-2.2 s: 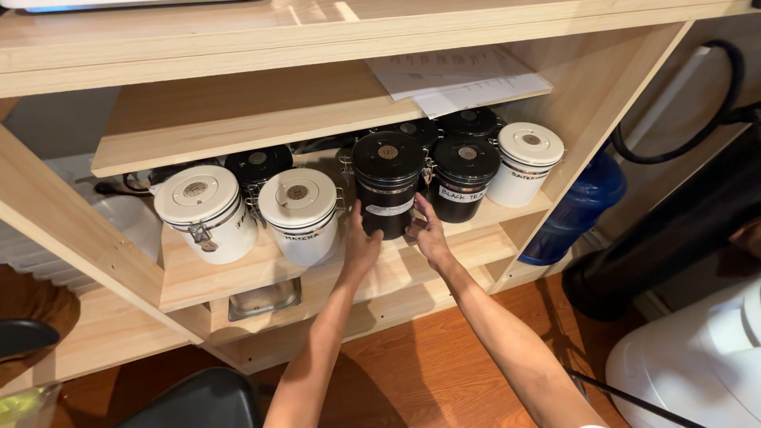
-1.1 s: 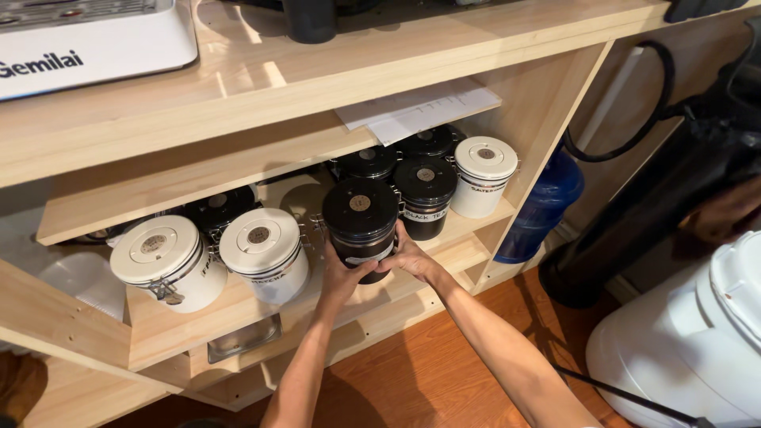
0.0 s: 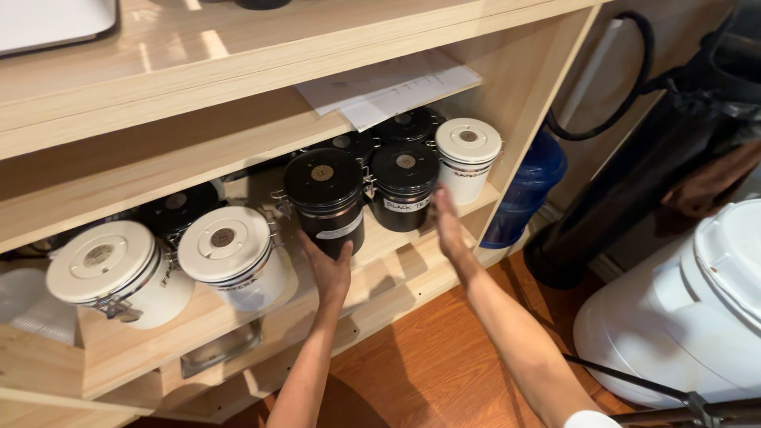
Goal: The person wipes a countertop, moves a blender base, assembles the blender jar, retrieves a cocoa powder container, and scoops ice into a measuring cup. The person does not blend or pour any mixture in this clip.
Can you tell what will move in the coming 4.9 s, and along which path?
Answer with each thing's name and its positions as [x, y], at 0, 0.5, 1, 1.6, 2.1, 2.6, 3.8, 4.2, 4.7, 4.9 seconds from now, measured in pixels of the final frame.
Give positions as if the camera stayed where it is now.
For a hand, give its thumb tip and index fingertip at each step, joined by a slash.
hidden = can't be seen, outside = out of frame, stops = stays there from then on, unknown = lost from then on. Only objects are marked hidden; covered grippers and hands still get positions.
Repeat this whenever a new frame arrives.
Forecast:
tall black cocoa powder canister: [328, 202] [328, 190] [313, 178] [313, 178] [313, 178] [313, 178] [313, 178] [313, 176] [290, 180] [292, 175]
white matcha canister: [234, 258] [234, 258] [234, 258] [234, 258] [199, 240] [200, 238] [211, 228] [212, 227] [196, 224] [202, 220]
white frappe base canister: [121, 273] [121, 273] [121, 273] [66, 255] [79, 253] [84, 259] [87, 252] stops
short black canister labeled black tea: [403, 185] [402, 177] [392, 162] stops
left hand: [351, 243]/[298, 229] [360, 252]/[314, 227] [342, 252]/[309, 232] [102, 257]/[41, 269] [70, 266]/[35, 265] [19, 283]/outside [251, 249]/[165, 231] [252, 239]/[159, 238] [242, 234]/[150, 243] [238, 239]/[157, 247]
right hand: [439, 195]/[436, 185] [427, 191]/[433, 177] [403, 205]/[415, 191] [247, 246]/[264, 196] [228, 252]/[237, 191] [227, 253]/[236, 192] [243, 275]/[262, 212] [325, 214]/[356, 169] [297, 222]/[333, 171] [321, 233]/[341, 194]

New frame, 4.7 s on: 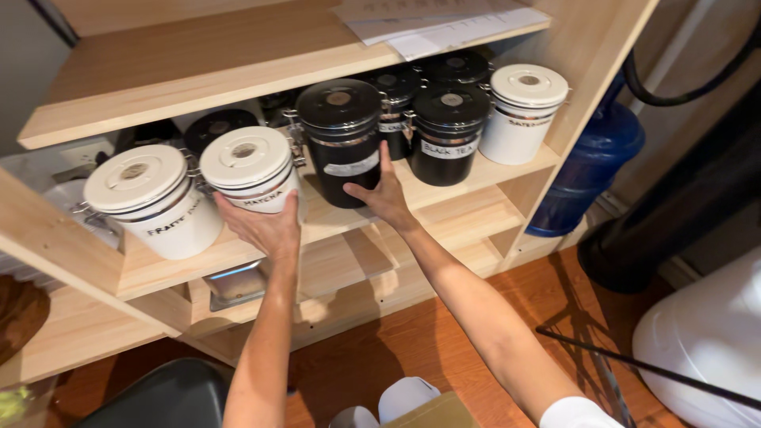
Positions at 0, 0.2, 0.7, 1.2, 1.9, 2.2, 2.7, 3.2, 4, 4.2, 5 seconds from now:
tall black cocoa powder canister: [342, 143] [345, 139] [350, 137] [350, 137] [350, 137] [350, 137] [350, 137] [356, 134] [379, 134] [386, 116] hidden
short black canister labeled black tea: [447, 133] [447, 133] [450, 137] [445, 133] [445, 133] [447, 134] [450, 139] [463, 125] [463, 125] [463, 125] hidden
left hand: [294, 195]/[213, 193] [290, 198]/[219, 196] [381, 214]/[386, 186] [419, 224]/[412, 185] [417, 226]/[414, 197] [418, 227]/[414, 199] [419, 228]/[415, 201] [350, 175]/[324, 156] [356, 163]/[340, 140] [366, 157]/[339, 136] unknown
right hand: [346, 188]/[385, 141] [368, 203]/[391, 165] [435, 145]/[495, 102] [521, 142]/[552, 123] [579, 91]/[585, 90] [500, 121]/[500, 115] [504, 113]/[496, 117] [407, 151]/[402, 133] [404, 199]/[410, 131] [415, 201]/[414, 141] unknown

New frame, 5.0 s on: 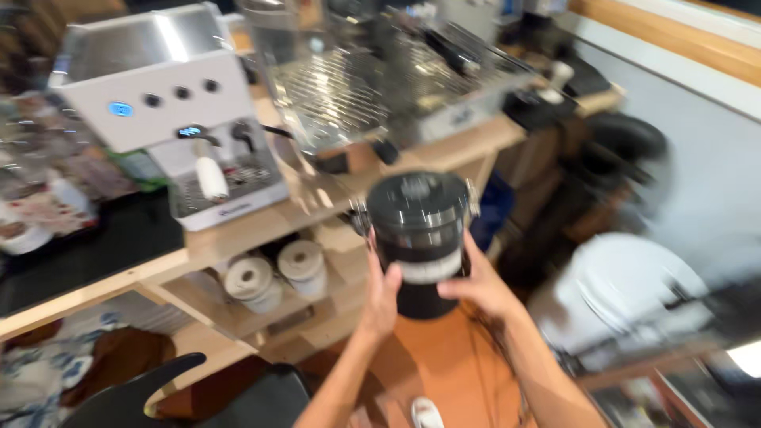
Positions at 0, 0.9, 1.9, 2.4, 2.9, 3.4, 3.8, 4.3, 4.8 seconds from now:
tall black cocoa powder canister: [420, 241] outside hidden hidden hidden outside outside outside outside
left hand: [396, 268]/[374, 233] outside unknown
right hand: [441, 294]/[450, 224] outside unknown

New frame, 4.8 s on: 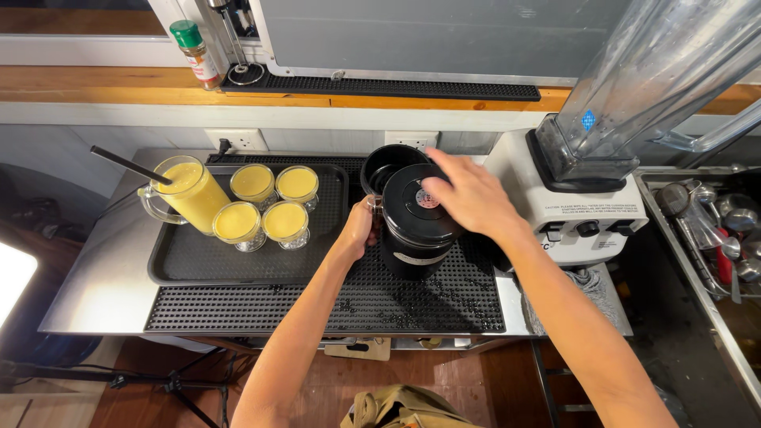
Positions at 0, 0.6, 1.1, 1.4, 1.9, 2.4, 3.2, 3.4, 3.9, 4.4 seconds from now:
tall black cocoa powder canister: [420, 221] [419, 227] [418, 235] [415, 235] [423, 233] [425, 238] [430, 243] [435, 252] [441, 261] [437, 235]
left hand: [374, 198]/[387, 210] [361, 184]/[370, 212] [380, 223]/[373, 203] [376, 218]/[371, 202] [365, 217]/[367, 208] [362, 233]/[360, 223] [410, 286]/[393, 264] [414, 298]/[397, 277] [413, 304]/[401, 286] [416, 276]/[401, 255]
right hand: [427, 186]/[426, 155] [385, 222]/[379, 197] [386, 224]/[384, 193] [393, 256]/[378, 200] [399, 235]/[390, 201] [472, 206]/[471, 162] [554, 229]/[568, 174] [584, 257]/[607, 200] [600, 291]/[629, 236] [588, 234]/[613, 194]

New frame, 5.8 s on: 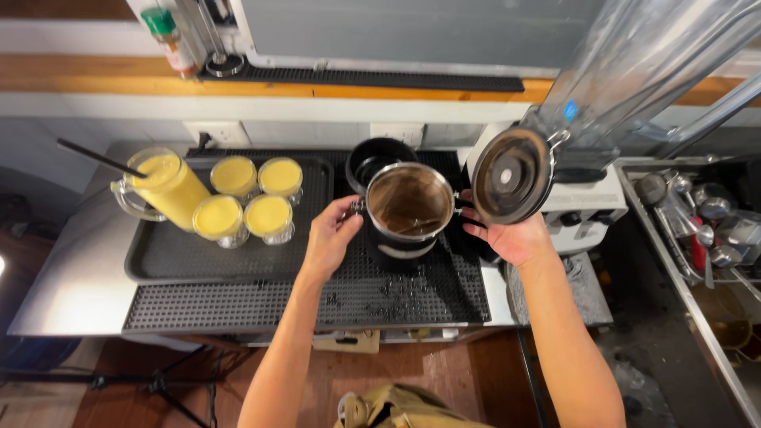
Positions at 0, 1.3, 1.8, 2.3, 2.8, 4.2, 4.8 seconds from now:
tall black cocoa powder canister: [408, 212] [405, 216] [408, 210] [404, 207] [397, 208] [458, 224] hidden
left hand: [360, 220]/[360, 200] [362, 215]/[364, 204] [362, 214]/[365, 203] [357, 213]/[359, 201] [343, 220]/[334, 197] [586, 337]/[587, 331] outside
right hand: [503, 188]/[476, 189] [456, 170]/[455, 177] [432, 180]/[452, 177] [423, 182]/[447, 177] [419, 180]/[434, 173] [624, 351]/[619, 337] outside

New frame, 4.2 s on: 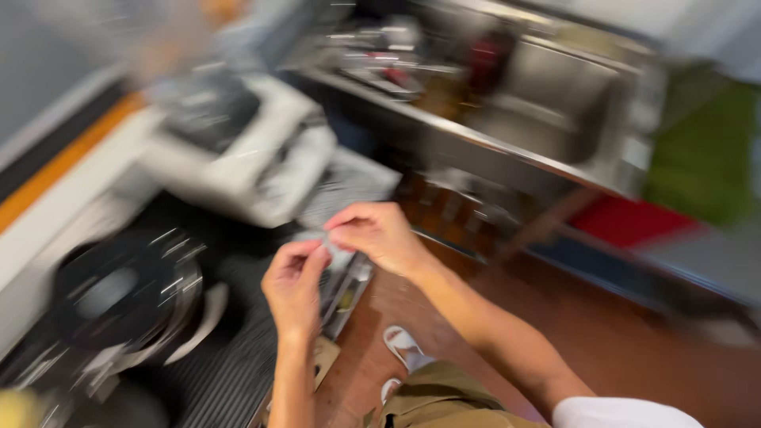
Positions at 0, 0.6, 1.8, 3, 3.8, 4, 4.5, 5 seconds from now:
green towel: [704, 143] [704, 143] [615, 88] [587, 43] [596, 85] [641, 92] [722, 102] [723, 129]
white hinged cooler lid: hidden hidden [672, 68] outside outside outside stops
left hand: [323, 249]/[320, 244] [581, 221]/[582, 216] [588, 145]/[587, 130] [541, 127]/[534, 104] [559, 117]/[556, 115] [619, 128]/[623, 128] [706, 166]/[721, 170] [616, 144]/[617, 144]
right hand: [337, 235]/[331, 229] [610, 213]/[600, 207] [618, 154]/[625, 152] [561, 79]/[575, 65] [578, 113]/[589, 76] [591, 133]/[587, 102] [715, 125]/[697, 125] [744, 128]/[738, 125]

